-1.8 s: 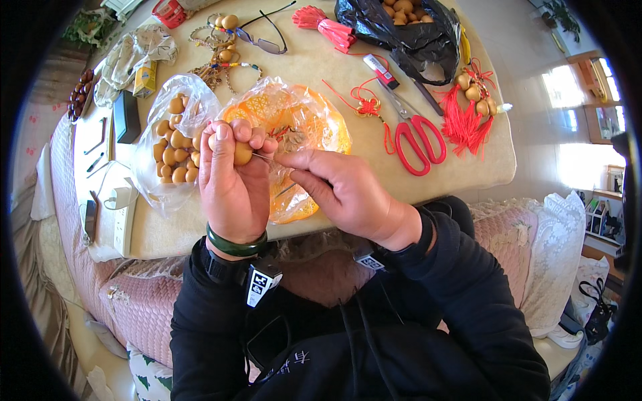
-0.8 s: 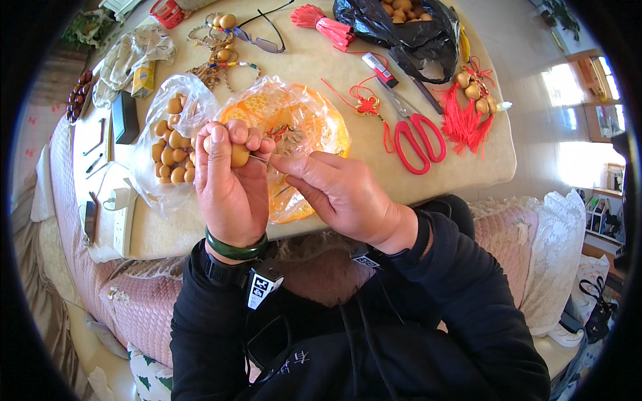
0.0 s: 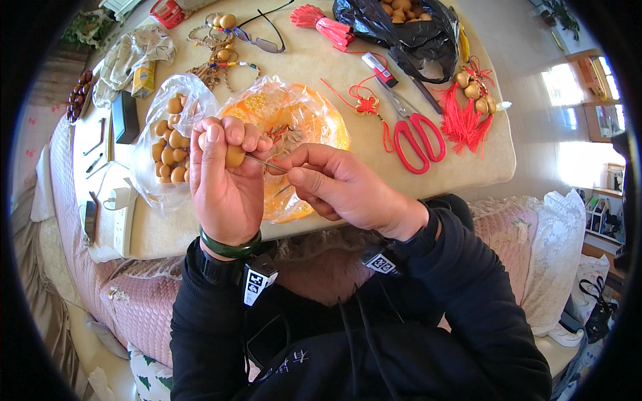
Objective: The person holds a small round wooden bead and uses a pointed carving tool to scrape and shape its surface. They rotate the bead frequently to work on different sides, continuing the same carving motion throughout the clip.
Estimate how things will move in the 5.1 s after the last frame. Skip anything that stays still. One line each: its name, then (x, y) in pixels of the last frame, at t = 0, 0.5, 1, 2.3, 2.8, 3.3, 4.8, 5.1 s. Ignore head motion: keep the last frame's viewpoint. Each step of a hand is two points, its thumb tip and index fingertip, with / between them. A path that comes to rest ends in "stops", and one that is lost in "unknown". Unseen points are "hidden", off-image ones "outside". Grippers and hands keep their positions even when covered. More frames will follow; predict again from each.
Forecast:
small tan gourd-shaped bead: (231, 155) (236, 153) (237, 153) (234, 156) (232, 157) (234, 156) (248, 124) (251, 132)
black-handled pointed carving tool: (285, 171) (286, 169) (283, 171) (285, 173) (283, 175) (287, 174) (301, 153) (296, 153)
left hand: (209, 132)/(217, 132) (218, 130)/(222, 129) (220, 127)/(226, 132) (213, 130)/(223, 134) (210, 128)/(221, 136) (214, 128)/(223, 137) (233, 122)/(253, 109) (232, 124)/(252, 111)
right hand: (289, 184)/(279, 174) (291, 181)/(278, 170) (290, 180)/(279, 166) (296, 174)/(278, 171) (292, 176)/(273, 173) (292, 172)/(274, 168) (308, 148)/(285, 155) (298, 160)/(295, 142)

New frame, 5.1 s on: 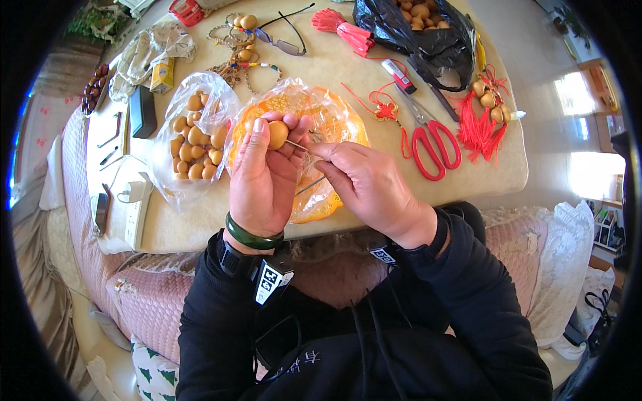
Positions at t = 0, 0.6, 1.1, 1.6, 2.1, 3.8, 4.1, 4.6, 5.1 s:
small tan gourd-shaped bead: (274, 133) (274, 133) (278, 129) (280, 127) (270, 125) (279, 148) (284, 144) (268, 125) (292, 132)
black-handled pointed carving tool: (317, 156) (320, 157) (323, 152) (328, 149) (338, 146) (342, 131) (340, 132) (346, 118) (325, 148)
left hand: (255, 124)/(275, 112) (255, 121)/(276, 110) (261, 120)/(283, 107) (264, 121)/(279, 112) (246, 118)/(272, 111) (298, 153)/(282, 143) (301, 146)/(282, 135) (278, 126)/(288, 111) (290, 129)/(304, 117)
right hand: (319, 163)/(316, 145) (320, 164)/(313, 159) (330, 161)/(328, 150) (333, 159)/(330, 147) (335, 157)/(334, 143) (341, 153)/(334, 126) (336, 153)/(329, 123) (354, 136)/(345, 106) (332, 153)/(332, 109)

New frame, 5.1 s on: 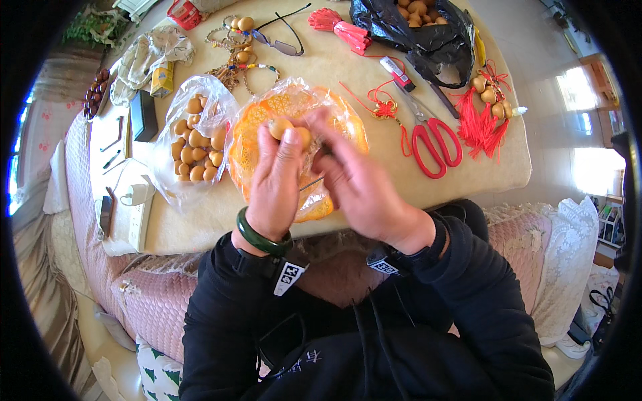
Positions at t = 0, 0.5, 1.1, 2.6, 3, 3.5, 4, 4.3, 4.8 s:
small tan gourd-shaped bead: (289, 132) (264, 132) (266, 133) (260, 151) (259, 153) stops
black-handled pointed carving tool: (323, 148) (319, 157) (318, 162) (310, 172) (308, 178) (307, 176) (305, 174) stops
left hand: (287, 130)/(302, 117) (245, 121)/(286, 106) (249, 123)/(288, 109) (242, 125)/(256, 131) (245, 124)/(253, 135) (244, 126)/(249, 140) (241, 125)/(246, 139) (237, 128)/(246, 141) (240, 125)/(246, 132)
right hand: (329, 153)/(328, 109) (329, 171)/(314, 150) (328, 172)/(313, 152) (311, 176)/(299, 166) (313, 183)/(303, 164) (311, 184)/(298, 169) (305, 187)/(293, 170) (308, 190)/(297, 171) (301, 184)/(289, 162)

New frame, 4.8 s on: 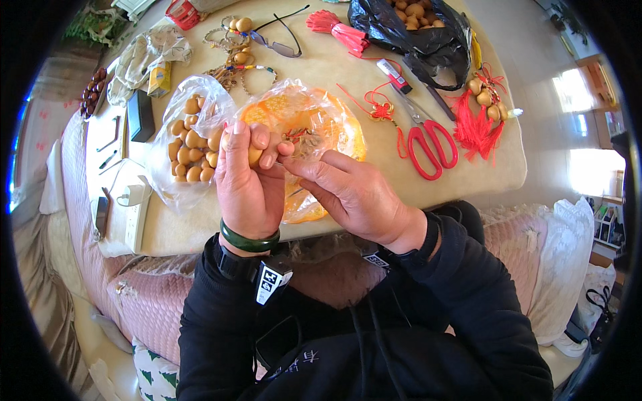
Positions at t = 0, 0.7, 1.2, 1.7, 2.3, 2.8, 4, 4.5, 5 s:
small tan gourd-shaped bead: (253, 153) (255, 115) (254, 122) (250, 127) (250, 124) (247, 128) (244, 137) (248, 134) (243, 134)
black-handled pointed carving tool: (298, 176) (306, 151) (307, 157) (305, 161) (309, 158) (307, 162) stops
left hand: (238, 126)/(244, 133) (295, 241)/(311, 176) (296, 167)/(295, 156) (296, 171)/(296, 160) (275, 176)/(277, 163) (284, 174)/(287, 160) (299, 167)/(305, 152) (282, 181)/(289, 163) (300, 174)/(309, 155)
right hand: (299, 185)/(287, 163) (304, 159)/(296, 143) (300, 170)/(294, 152) (300, 174)/(296, 153) (304, 175)/(300, 153) (301, 177)/(297, 156) (297, 181)/(298, 166) (300, 179)/(294, 157) (300, 180)/(294, 159)

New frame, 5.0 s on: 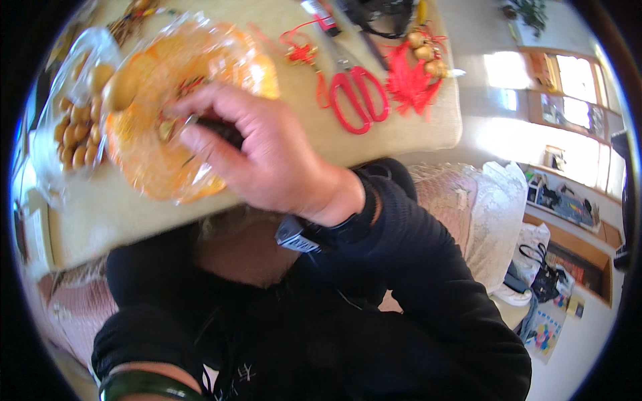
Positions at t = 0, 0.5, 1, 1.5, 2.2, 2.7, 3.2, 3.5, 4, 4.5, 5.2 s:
small tan gourd-shaped bead: (114, 87) (124, 70) (140, 90) (132, 107) (117, 106) (111, 105) (113, 105) (113, 107) (107, 110) (132, 107) (117, 114)
black-handled pointed carving tool: (193, 119) (199, 107) (195, 117) (185, 135) (185, 133) (188, 134) (186, 133) (179, 138) (184, 139) (180, 129) (183, 133)
right hand: (188, 142)/(181, 114) (196, 123)/(185, 94) (203, 136)/(192, 111) (190, 147)/(177, 117) (190, 147)/(178, 126) (190, 144)/(176, 129) (195, 141)/(172, 132) (191, 154)/(170, 129) (194, 142)/(170, 143) (199, 147)/(178, 120) (194, 142)/(164, 133)

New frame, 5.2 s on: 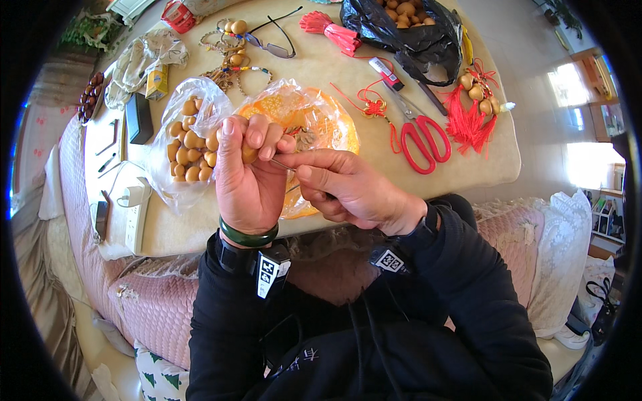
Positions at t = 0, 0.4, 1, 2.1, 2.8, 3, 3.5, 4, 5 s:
right hand: (301, 176)/(278, 168) (300, 180)/(279, 174) (295, 176)/(280, 157) (294, 175)/(280, 158) (296, 182)/(282, 154) (297, 181)/(279, 163) (296, 181)/(282, 159) (294, 177)/(280, 156) (299, 178)/(280, 168)

